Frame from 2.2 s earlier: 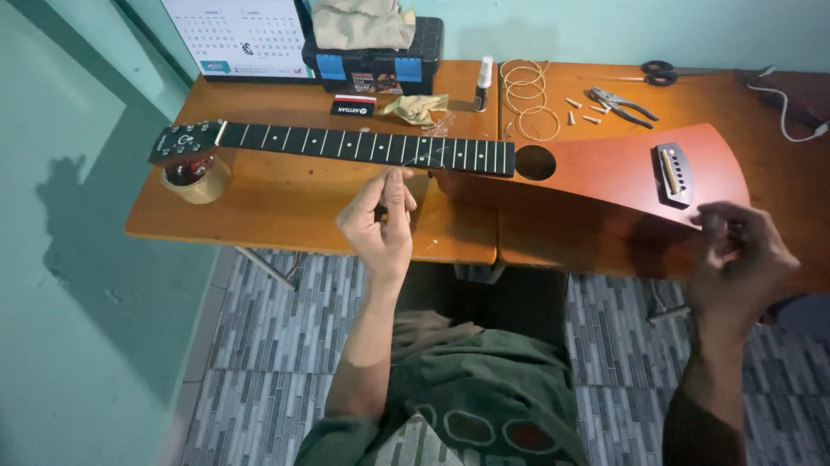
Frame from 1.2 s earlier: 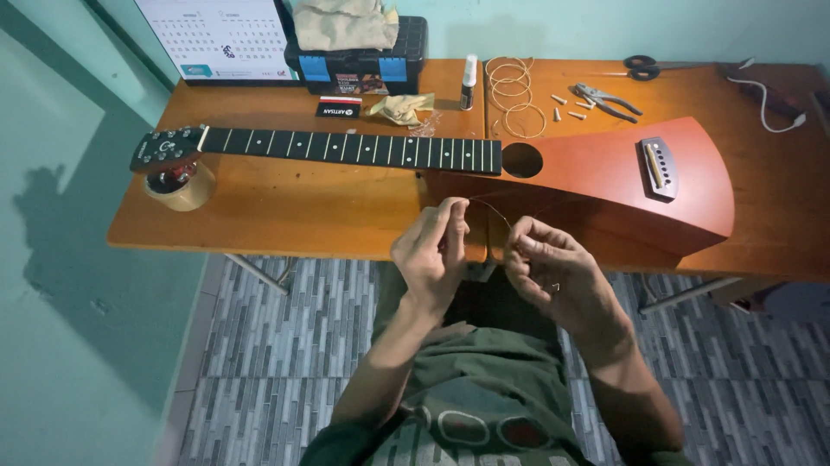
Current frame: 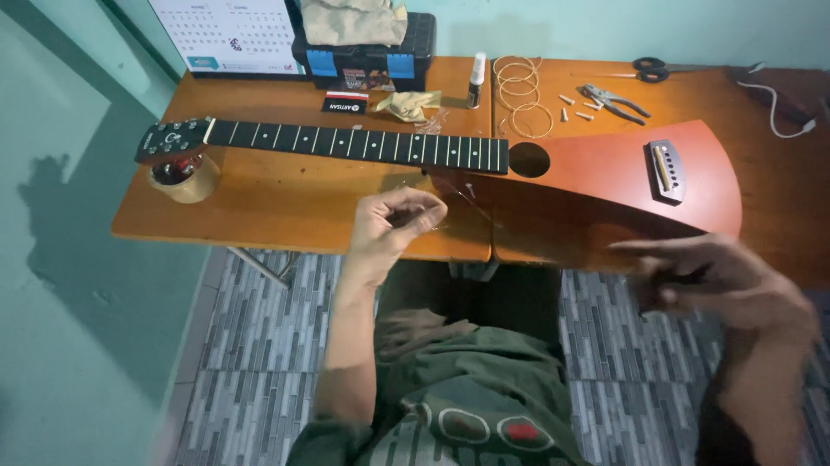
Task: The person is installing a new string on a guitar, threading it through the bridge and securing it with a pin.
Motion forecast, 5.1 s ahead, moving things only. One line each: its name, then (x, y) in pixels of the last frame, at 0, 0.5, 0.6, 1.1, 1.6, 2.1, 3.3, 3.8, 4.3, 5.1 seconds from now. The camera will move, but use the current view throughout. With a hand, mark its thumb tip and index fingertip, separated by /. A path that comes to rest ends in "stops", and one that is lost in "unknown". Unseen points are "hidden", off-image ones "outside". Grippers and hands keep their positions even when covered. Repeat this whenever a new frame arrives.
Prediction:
thin metal guitar string: (441, 207) (481, 228) (490, 231) (500, 231) (484, 197) (443, 219) (482, 219) (449, 201) (480, 229) (504, 250)
left hand: (446, 218)/(443, 209) (452, 213)/(464, 235) (462, 216)/(473, 239) (482, 206)/(488, 234) (461, 200)/(468, 220) (411, 201)/(417, 227) (425, 194)/(444, 213) (407, 193)/(426, 204) (456, 213)/(465, 213) (492, 241)/(497, 237)
right hand: (660, 303)/(616, 245) (672, 194)/(675, 206) (632, 192)/(621, 193) (511, 250)/(496, 248) (533, 264)/(512, 213) (690, 183)/(700, 194) (529, 276)/(509, 224) (696, 221)/(690, 226) (615, 204)/(609, 193) (512, 241)/(490, 235)

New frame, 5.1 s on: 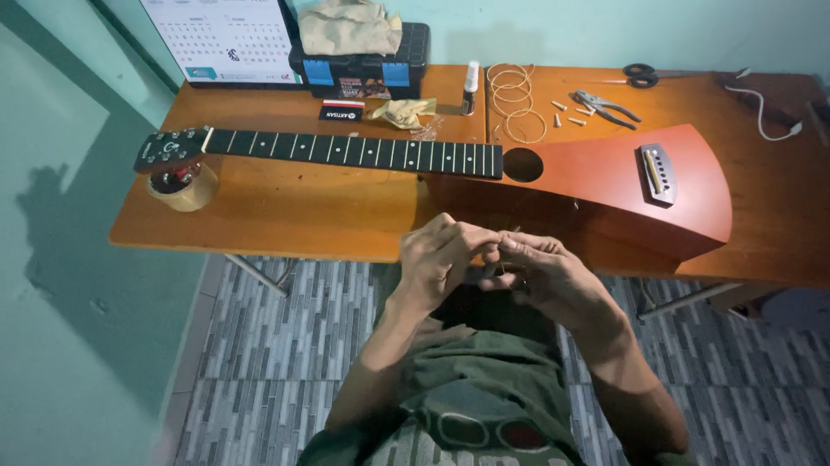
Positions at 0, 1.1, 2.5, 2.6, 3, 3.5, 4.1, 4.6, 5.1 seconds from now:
thin metal guitar string: (498, 252) (489, 223) (492, 211) (493, 214) (491, 202) (501, 217) (497, 254) (501, 233) (472, 251)
left hand: (485, 244)/(490, 240) (465, 225)/(475, 226) (451, 209)/(463, 214) (450, 206)/(464, 215) (444, 209)/(458, 212) (463, 225)/(472, 225) (496, 233)/(493, 222) (486, 232)/(481, 235) (455, 230)/(453, 227)
right hand: (506, 244)/(484, 239) (696, 175)/(697, 166) (499, 244)/(507, 177) (492, 249)/(514, 177) (558, 206)/(539, 171) (678, 196)/(639, 174) (501, 227)/(504, 262) (531, 216)/(507, 204) (555, 208)/(553, 191)

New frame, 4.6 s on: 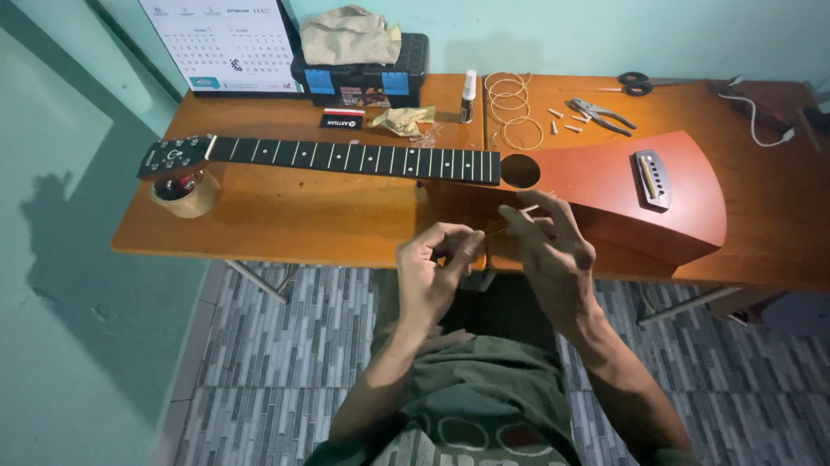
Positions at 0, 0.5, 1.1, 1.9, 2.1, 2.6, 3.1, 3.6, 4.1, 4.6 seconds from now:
thin metal guitar string: (497, 237) (469, 254) (491, 260) (474, 225) (487, 239) (496, 256) (500, 252) (501, 244) (483, 220) (495, 239)
left hand: (482, 235)/(478, 239) (453, 234)/(450, 231) (479, 232)/(474, 235) (452, 217)/(452, 219) (463, 241)/(465, 225) (482, 252)/(484, 248) (482, 237)/(485, 235) (484, 236)/(487, 232) (449, 213)/(451, 211) (471, 224)/(473, 225)
right hand: (526, 219)/(503, 208) (551, 213)/(549, 195) (515, 244)/(504, 243) (550, 254)/(540, 230) (617, 234)/(609, 228) (580, 215)/(583, 215) (519, 254)/(514, 250) (517, 260)/(506, 258) (573, 244)/(561, 227) (560, 210)/(564, 203)

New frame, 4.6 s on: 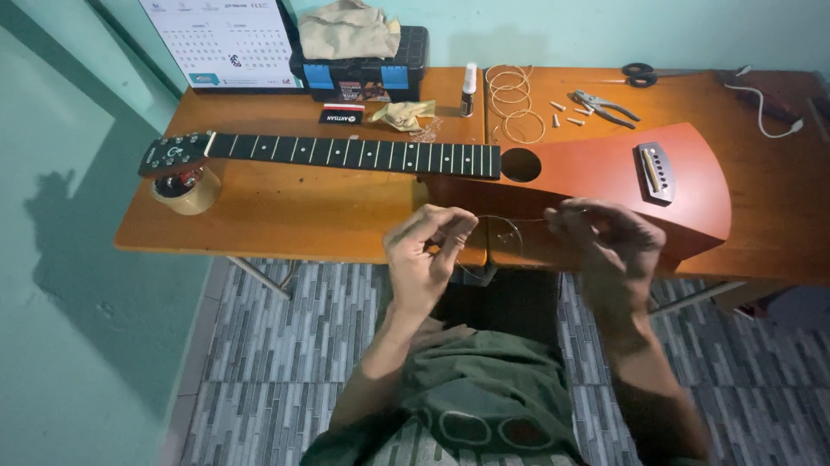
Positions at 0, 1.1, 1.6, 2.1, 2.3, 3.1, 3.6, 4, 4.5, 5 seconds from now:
thin metal guitar string: (495, 236) (495, 260) (479, 241) (478, 239) (485, 241) (490, 233) (488, 228) (494, 249) (488, 248) (488, 259)
left hand: (471, 221)/(474, 222) (507, 253)/(509, 226) (466, 229)/(470, 227) (461, 229)/(463, 226) (462, 225)/(466, 225) (472, 220)/(474, 222) (449, 216)/(454, 221) (491, 242)/(493, 232) (475, 230)/(482, 240) (481, 234)/(486, 246)
right hand: (562, 206)/(566, 199) (503, 252)/(501, 255) (542, 244)/(538, 227) (570, 247)/(558, 244) (549, 243)/(542, 231) (522, 257)/(509, 232) (527, 268)/(510, 230) (506, 240)/(494, 232) (526, 228)/(515, 224) (525, 236)/(514, 229)

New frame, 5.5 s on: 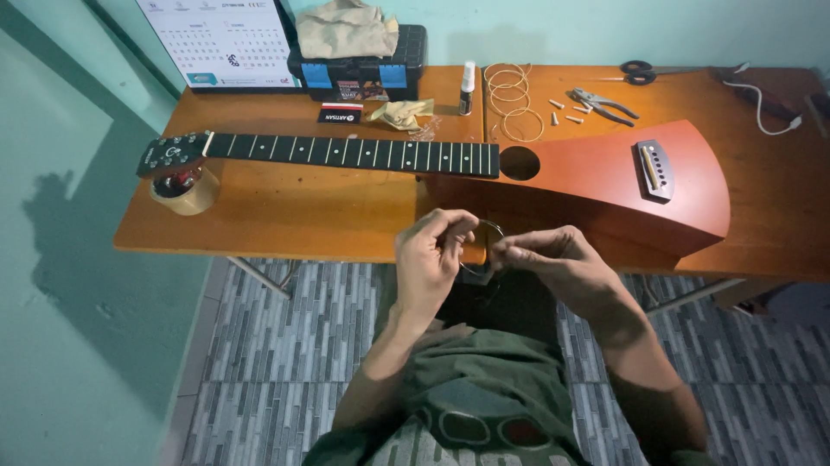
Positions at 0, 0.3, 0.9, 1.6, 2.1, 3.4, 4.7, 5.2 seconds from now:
thin metal guitar string: (482, 246) (481, 220) (483, 232) (485, 239) (486, 226) (499, 234) (497, 258) (500, 256)
left hand: (465, 220)/(474, 225) (448, 210)/(457, 211) (464, 224)/(468, 229) (462, 214)/(472, 218) (457, 212)/(464, 211) (490, 238)/(490, 241) (491, 243)/(493, 236) (500, 251)/(494, 246)
right hand: (510, 254)/(495, 249) (588, 220)/(524, 221) (542, 220)/(526, 217) (512, 234)/(496, 241) (491, 264)/(464, 272) (517, 240)/(512, 173) (511, 244)/(495, 249) (514, 230)/(517, 215)

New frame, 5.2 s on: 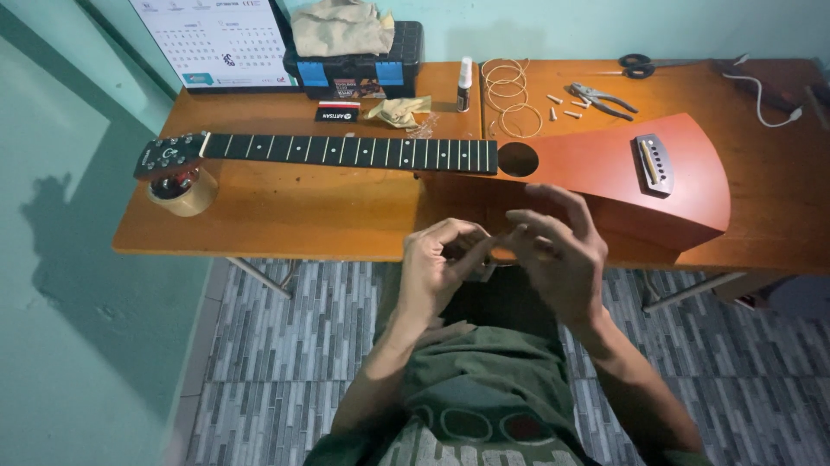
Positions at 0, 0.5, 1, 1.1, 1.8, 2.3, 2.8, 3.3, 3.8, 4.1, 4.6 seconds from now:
thin metal guitar string: (498, 252) (492, 259) (504, 261) (504, 260) (492, 204) (491, 194) (490, 193) (498, 189) (494, 186) (489, 184) (486, 182)
left hand: (498, 248)/(492, 243) (482, 251)/(485, 253) (498, 271)/(506, 281) (499, 260)/(511, 274) (498, 218)/(493, 217) (496, 216)/(498, 215) (497, 201)/(497, 195) (494, 189)/(501, 189) (492, 185)/(492, 183) stops
right hand: (512, 226)/(514, 211) (506, 264)/(488, 264) (508, 254)/(502, 260) (504, 259)/(501, 258) (520, 187)/(498, 165) (500, 190)/(491, 187) (501, 201)/(501, 192) (497, 194)/(503, 188) (492, 189)/(493, 178) (506, 190)/(491, 183) (484, 189)/(487, 181)

